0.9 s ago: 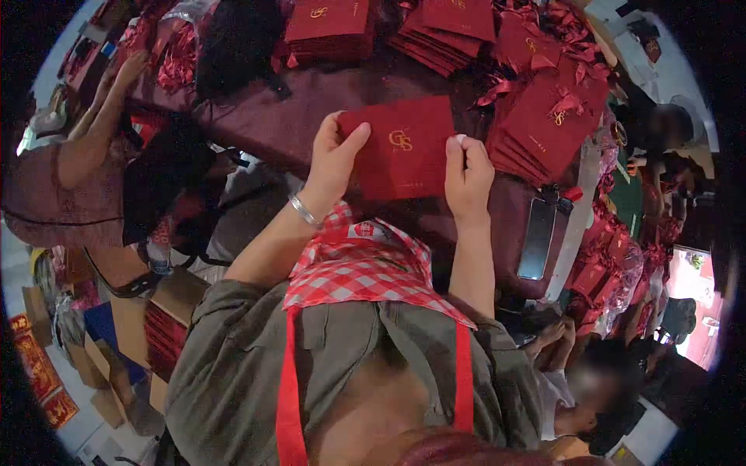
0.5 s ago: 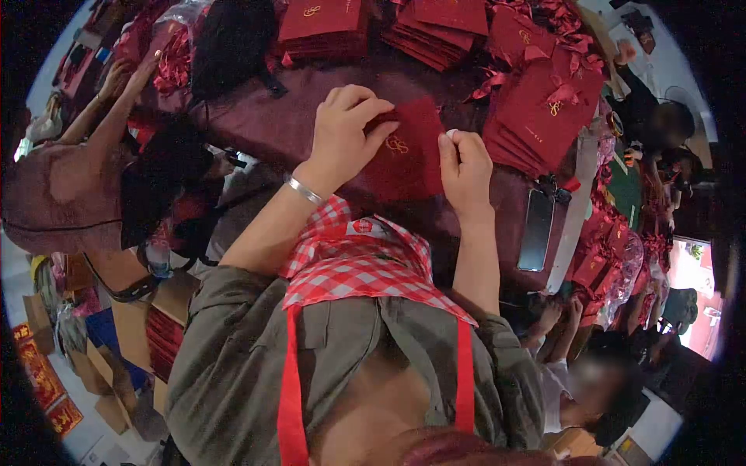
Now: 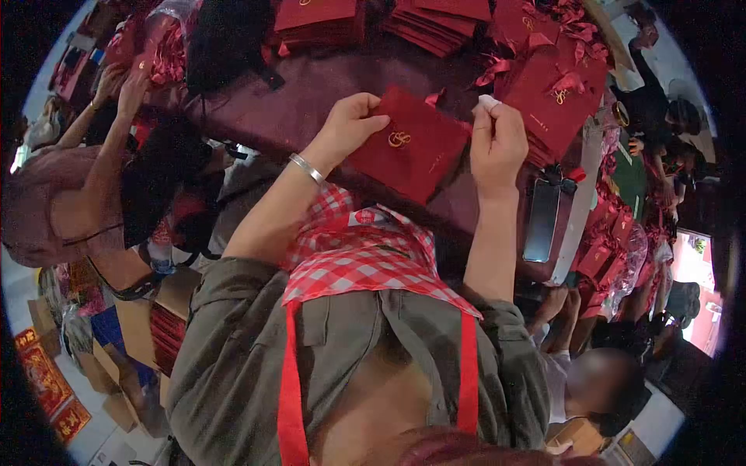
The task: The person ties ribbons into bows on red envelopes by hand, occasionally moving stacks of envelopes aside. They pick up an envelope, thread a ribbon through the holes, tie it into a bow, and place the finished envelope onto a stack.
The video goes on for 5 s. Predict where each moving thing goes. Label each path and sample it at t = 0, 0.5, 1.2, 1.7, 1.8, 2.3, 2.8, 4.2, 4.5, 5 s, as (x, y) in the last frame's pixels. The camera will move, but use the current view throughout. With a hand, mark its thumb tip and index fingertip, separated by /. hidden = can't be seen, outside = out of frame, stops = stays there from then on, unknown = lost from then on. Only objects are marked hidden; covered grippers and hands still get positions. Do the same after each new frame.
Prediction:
red envelope with gold logo: (408, 142) (399, 152) (397, 155) (399, 155) (398, 157) (401, 150) (410, 156) (395, 134) (399, 133) (405, 135)
red satin ribbon: (449, 114) (435, 104) (438, 104) (443, 113) (443, 118) (445, 110) (445, 115) (415, 129) (412, 130) (409, 139)
left hand: (389, 119)/(390, 112) (386, 125)/(388, 115) (387, 124)/(390, 111) (386, 126)/(388, 113) (382, 127)/(385, 114) (384, 124)/(387, 106) (378, 132)/(383, 129) (405, 148)/(410, 129) (406, 146)/(409, 120) (409, 124)/(413, 117)
right hand: (480, 108)/(484, 103) (415, 127)/(417, 119) (394, 116)/(399, 114) (388, 121)/(390, 118) (393, 120)/(395, 118) (403, 120)/(406, 113) (398, 127)/(397, 119) (431, 150)/(434, 136) (424, 169)/(429, 157) (441, 145)/(447, 133)

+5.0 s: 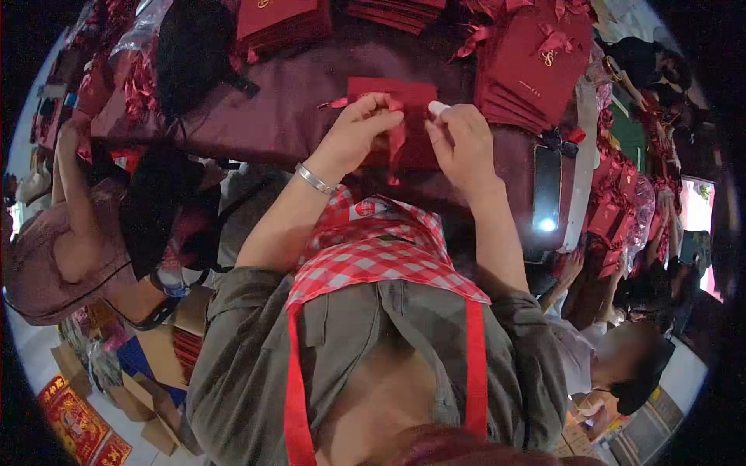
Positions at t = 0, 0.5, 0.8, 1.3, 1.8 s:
red satin ribbon: (396, 126) (395, 127) (376, 136) (386, 103) (396, 110)
left hand: (394, 111)/(397, 102) (392, 149)/(395, 149) (342, 175)/(344, 178) (362, 164)/(362, 160) (376, 165)/(374, 160)
right hand: (431, 127)/(435, 114) (415, 109)/(409, 101) (419, 109)/(416, 100) (408, 135)/(408, 114) (386, 179)/(391, 166)

